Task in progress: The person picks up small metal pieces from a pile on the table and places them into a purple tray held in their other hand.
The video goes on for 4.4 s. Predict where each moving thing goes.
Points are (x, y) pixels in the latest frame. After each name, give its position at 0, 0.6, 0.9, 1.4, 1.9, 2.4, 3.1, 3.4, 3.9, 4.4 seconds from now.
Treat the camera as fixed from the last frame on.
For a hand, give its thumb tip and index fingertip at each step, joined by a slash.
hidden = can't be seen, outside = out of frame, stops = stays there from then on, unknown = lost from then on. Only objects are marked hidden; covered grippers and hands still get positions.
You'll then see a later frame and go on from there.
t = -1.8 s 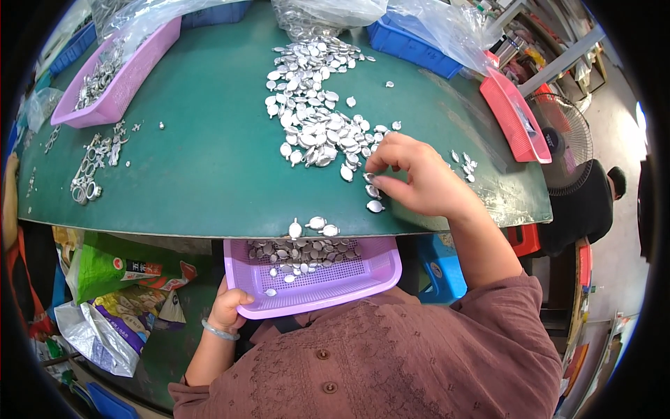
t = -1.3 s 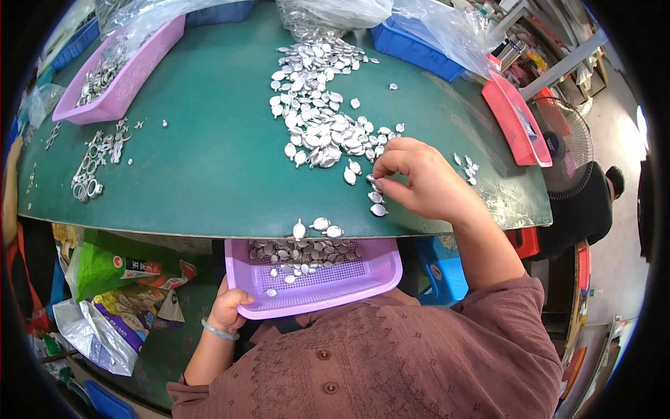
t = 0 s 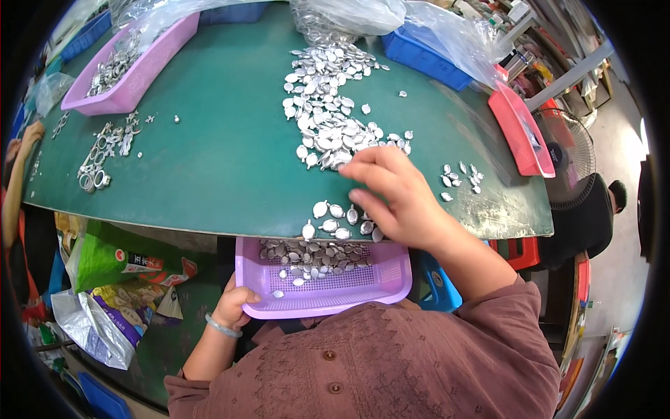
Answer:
oval silver metal piece: hidden (340, 178) (339, 195) (339, 200) (339, 200) (339, 200) hidden hidden hidden hidden
oval silver metal piece: hidden hidden hidden (320, 177) (320, 177) (317, 195) hidden hidden hidden hidden
oval silver metal piece: hidden hidden hidden hidden hidden (300, 154) (309, 186) (303, 189) stops
right hand: (360, 195)/(346, 171) (366, 172)/(352, 167) (358, 191)/(342, 186) (341, 170)/(333, 164) (344, 174)/(333, 166) (339, 185)/(330, 178) (344, 190)/(322, 176) (344, 196)/(333, 184) (333, 173)/(332, 169) (337, 160)/(325, 162)

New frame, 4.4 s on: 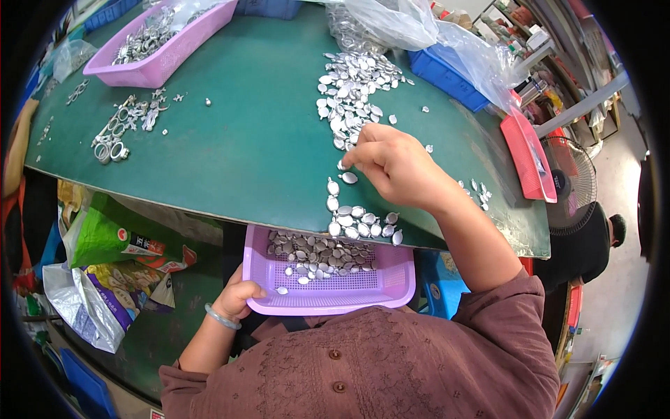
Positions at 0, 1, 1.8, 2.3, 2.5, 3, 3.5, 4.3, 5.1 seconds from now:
oval silver metal piece: hidden (381, 173) (384, 196) (384, 209) stops
oval silver metal piece: hidden hidden hidden hidden hidden (390, 169) (389, 205) stops
oval silver metal piece: hidden hidden hidden hidden hidden hidden (388, 173) (381, 193) (381, 193)
right hand: (364, 163)/(352, 164) (400, 166)/(393, 160) (390, 194)/(381, 189) (398, 192)/(376, 182) (399, 162)/(393, 149) (399, 177)/(398, 167) (397, 177)/(394, 169) (397, 181)/(387, 174) (386, 153)/(387, 151)

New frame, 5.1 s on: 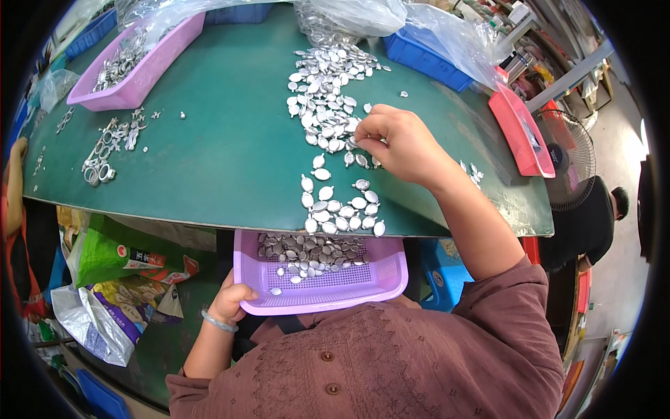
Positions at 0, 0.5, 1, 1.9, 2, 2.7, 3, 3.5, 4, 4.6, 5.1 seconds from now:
right hand: (363, 144)/(364, 141) (371, 148)/(366, 145) (360, 147)/(359, 146) (379, 137)/(370, 136) (382, 140)/(373, 139) (397, 145)/(379, 139) (380, 175)/(354, 161) (366, 192)/(347, 170) (348, 161)/(338, 150) (341, 147)/(322, 146) (334, 131)/(318, 129)

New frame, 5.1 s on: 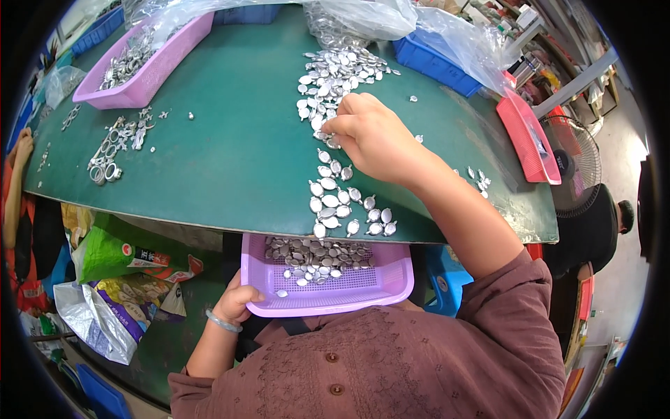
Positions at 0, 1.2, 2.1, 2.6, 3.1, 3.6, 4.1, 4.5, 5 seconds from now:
oval silver metal piece: (316, 189) (316, 189) (313, 211) hidden hidden hidden hidden hidden hidden
oval silver metal piece: hidden hidden hidden (304, 224) (320, 234) stops
right hand: (344, 135)/(328, 132) (338, 139)/(338, 136) (349, 204)/(328, 189) (334, 252)/(316, 207) (397, 180)/(381, 161) (387, 175)/(384, 167) (409, 185)/(399, 176) (409, 174)/(400, 167) (392, 160)/(386, 159)

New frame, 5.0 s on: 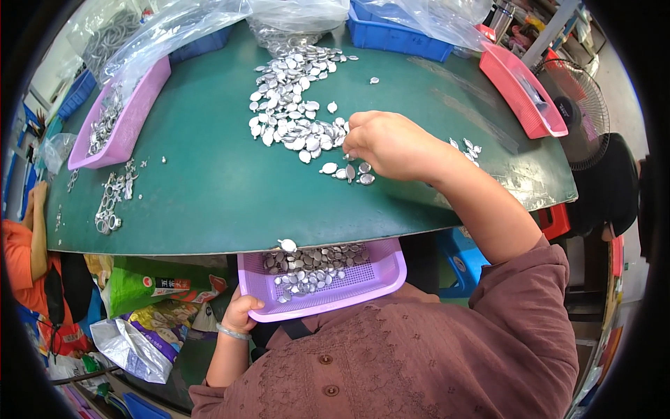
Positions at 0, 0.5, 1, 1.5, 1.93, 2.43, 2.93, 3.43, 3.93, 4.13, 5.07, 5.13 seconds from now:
oval silver metal piece: (329, 168) (328, 168) (327, 201) stops
oval silver metal piece: (366, 179) (367, 195) (370, 203) stops
oval silver metal piece: hidden hidden hidden (373, 142) (369, 147) (365, 159) (367, 173) stops
oval silver metal piece: hidden hidden hidden (382, 142) (380, 144) (379, 163) (382, 172) stops
oval silver metal piece: hidden hidden hidden (363, 130) (363, 130) (363, 130) (363, 130) (363, 130) (363, 130) (363, 129) (374, 162) (374, 162)
right hand: (358, 153)/(353, 152) (359, 178)/(345, 172) (372, 148)/(358, 142) (386, 146)/(379, 135) (399, 148)/(378, 131) (392, 166)/(367, 148) (401, 157)/(378, 146) (400, 126)/(390, 116) (379, 141)/(380, 135) (371, 134)/(366, 126) (362, 136)/(357, 128) (361, 134)/(355, 126)

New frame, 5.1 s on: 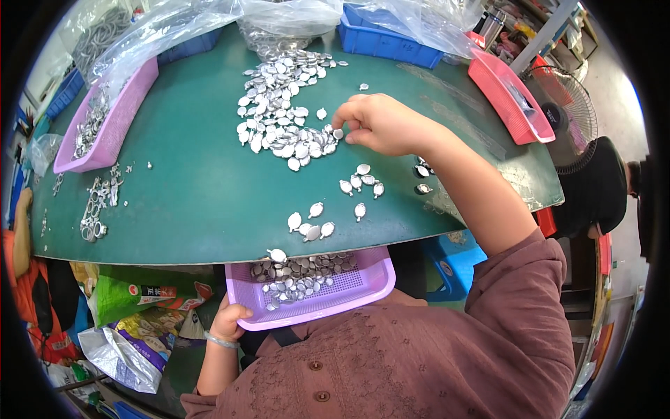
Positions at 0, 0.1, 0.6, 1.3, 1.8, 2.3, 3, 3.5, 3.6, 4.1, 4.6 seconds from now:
oval silver metal piece: (338, 133) (338, 133) (360, 150) (361, 160) (361, 160) hidden hidden hidden hidden hidden hidden
right hand: (351, 143)/(346, 135) (350, 141)/(344, 133) (363, 147)/(364, 144) (345, 140)/(331, 135) (357, 135)/(349, 131) (358, 160)/(346, 154) (360, 181)/(354, 176) (349, 149)/(339, 142) (340, 147)/(332, 140) (360, 166)/(347, 155) (346, 159)/(328, 156)

